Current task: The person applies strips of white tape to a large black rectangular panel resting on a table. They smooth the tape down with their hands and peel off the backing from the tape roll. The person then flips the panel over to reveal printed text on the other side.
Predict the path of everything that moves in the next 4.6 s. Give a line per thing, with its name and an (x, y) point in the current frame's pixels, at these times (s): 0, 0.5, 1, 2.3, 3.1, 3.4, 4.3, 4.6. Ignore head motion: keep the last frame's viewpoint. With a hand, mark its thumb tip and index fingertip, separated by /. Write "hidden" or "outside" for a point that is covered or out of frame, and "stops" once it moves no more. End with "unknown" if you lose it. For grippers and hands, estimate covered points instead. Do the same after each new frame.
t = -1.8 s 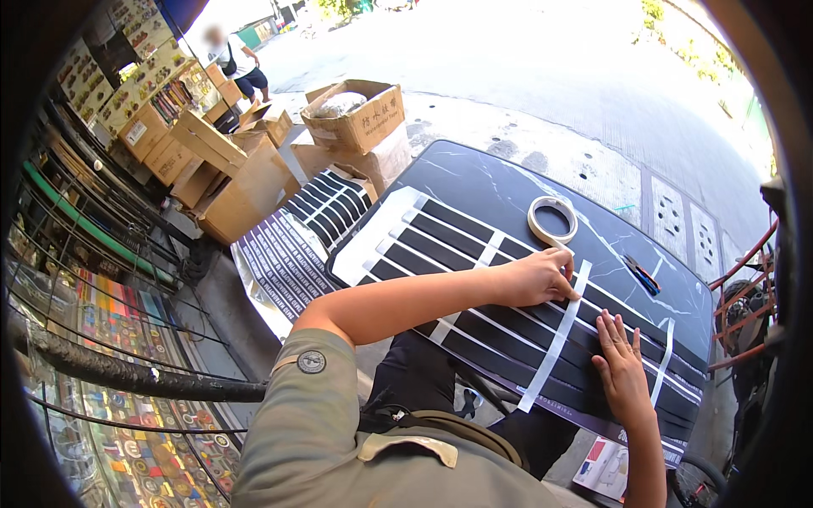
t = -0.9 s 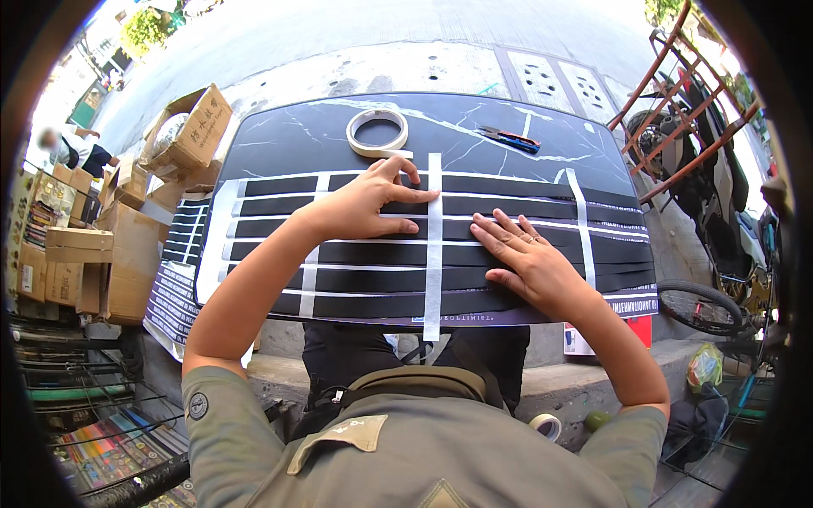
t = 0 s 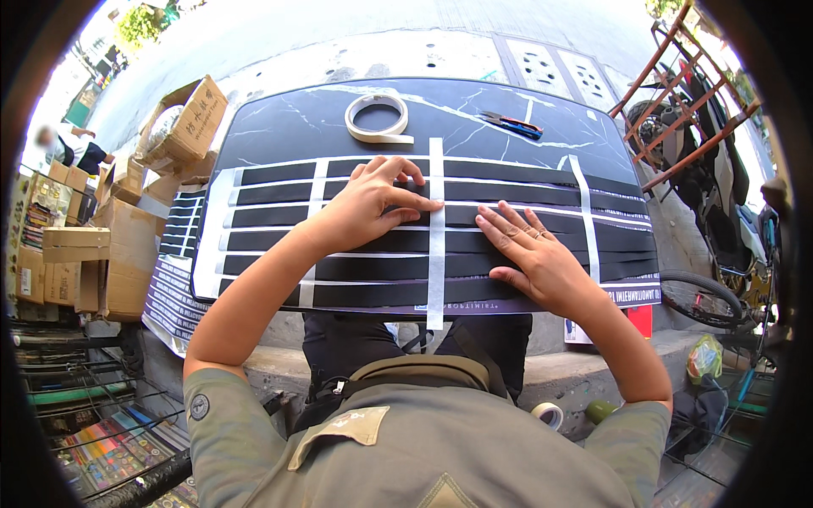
left hand: (413, 220)/(439, 210) (419, 241)/(445, 217) (409, 245)/(446, 232) (415, 277)/(444, 233) (415, 289)/(444, 263) (416, 300)/(444, 262) stops

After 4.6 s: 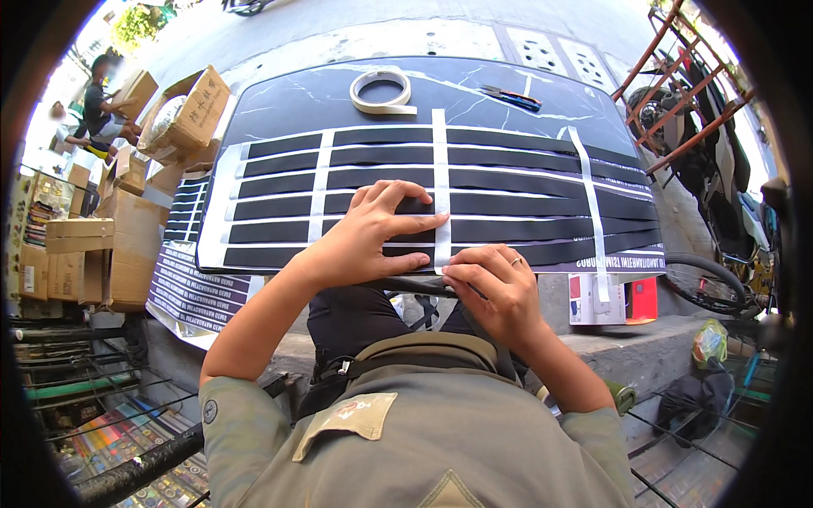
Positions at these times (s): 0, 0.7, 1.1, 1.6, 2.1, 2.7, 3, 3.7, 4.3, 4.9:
left hand: (425, 266)/(449, 225) (425, 268)/(448, 224) (425, 268)/(448, 230) (412, 264)/(447, 256) (407, 275)/(441, 255) (431, 288)/(436, 262) (425, 268)/(424, 266) (428, 271)/(430, 261) (422, 283)/(442, 268) (431, 282)/(437, 277)
right hand: (452, 282)/(451, 273) (484, 296)/(478, 261) (486, 294)/(479, 259) (487, 294)/(479, 259) (456, 285)/(446, 267) (457, 275)/(453, 269) (458, 282)/(457, 264) (459, 279)/(458, 262) (458, 283)/(459, 271) (457, 283)/(453, 269)

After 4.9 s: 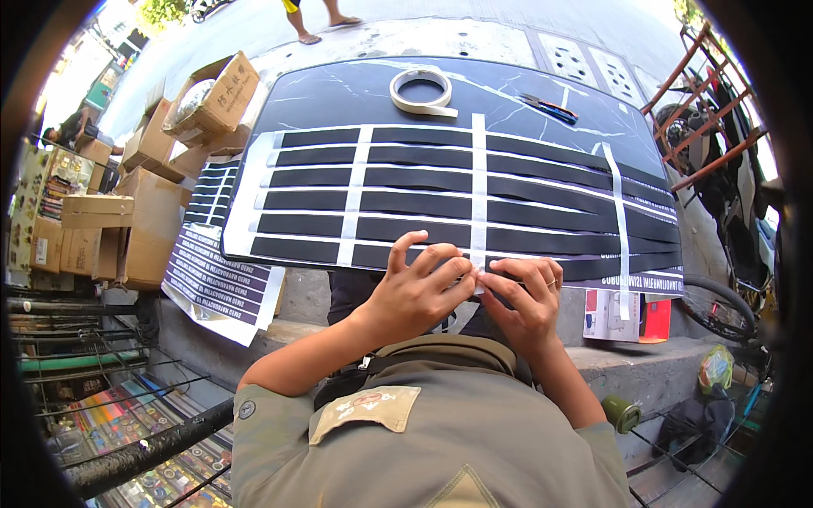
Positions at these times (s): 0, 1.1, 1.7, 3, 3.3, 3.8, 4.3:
white tape strip: (479, 201) (479, 200) (476, 191) (458, 193) stops
left hand: (460, 287)/(466, 283) (448, 271)/(456, 267) (452, 267)/(452, 271) (579, 206)/(582, 164) (582, 206)/(597, 179) stops
right hand: (485, 289)/(484, 276) (479, 280)/(483, 266) (475, 272)/(473, 268) (624, 211)/(627, 184) (623, 219)/(620, 190) (627, 206)/(630, 175) (622, 210)/(626, 181)

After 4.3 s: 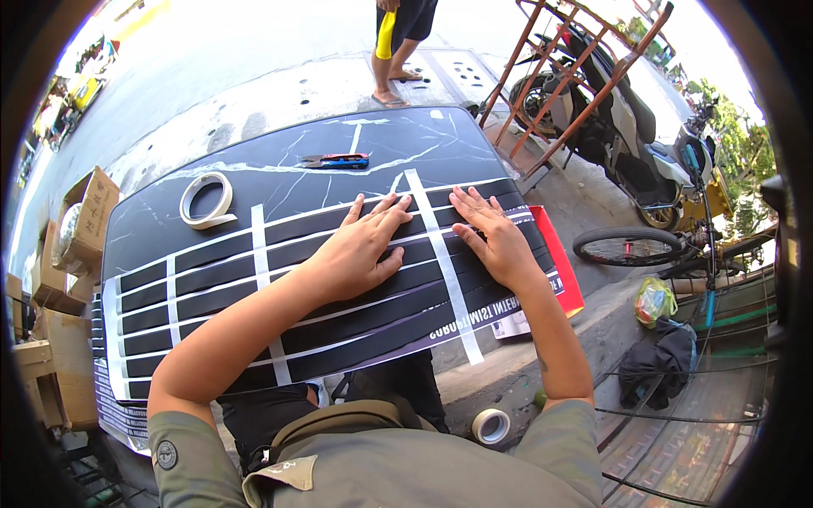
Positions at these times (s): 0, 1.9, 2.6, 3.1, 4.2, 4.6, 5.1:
left hand: (395, 250)/(410, 213) (413, 227)/(424, 207) (421, 229)/(426, 209) (423, 230)/(423, 206) (425, 244)/(432, 222) (425, 244)/(434, 222) (423, 245)/(439, 236)
right hand: (454, 231)/(453, 196) (466, 247)/(460, 215) (456, 249)/(448, 216) (460, 246)/(450, 220) (479, 265)/(467, 236) stops

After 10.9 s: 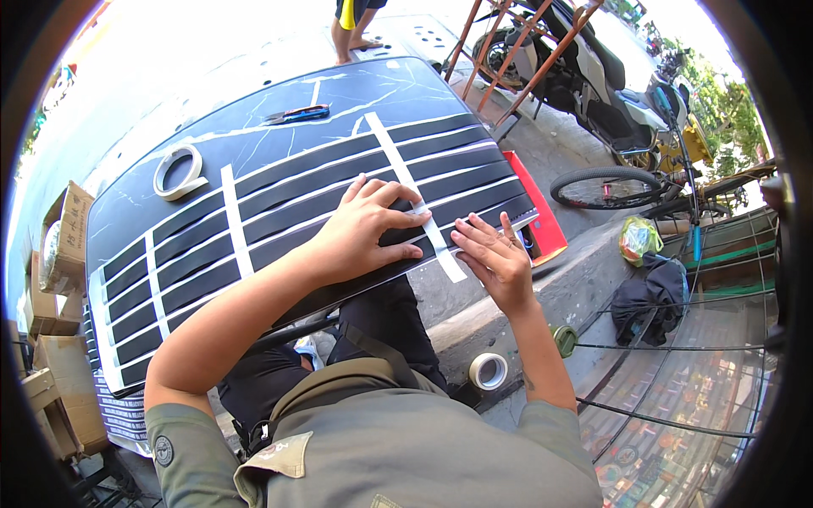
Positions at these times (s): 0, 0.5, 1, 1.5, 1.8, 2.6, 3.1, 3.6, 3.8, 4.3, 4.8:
left hand: (418, 258)/(428, 221) (424, 264)/(427, 221) (424, 267)/(426, 220) (426, 272)/(425, 220) (422, 272)/(428, 223) (427, 286)/(430, 242) (427, 294)/(432, 239) (420, 289)/(432, 240) (419, 283)/(433, 237) (421, 256)/(422, 251) (424, 256)/(430, 244)
right hand: (460, 258)/(453, 235) (458, 256)/(452, 229) (458, 268)/(455, 254) (445, 280)/(451, 237) (445, 282)/(450, 238) (449, 281)/(450, 245) (450, 277)/(441, 259) (453, 273)/(444, 256) (455, 275)/(448, 257) (461, 253)/(457, 238) (447, 247)/(442, 238)

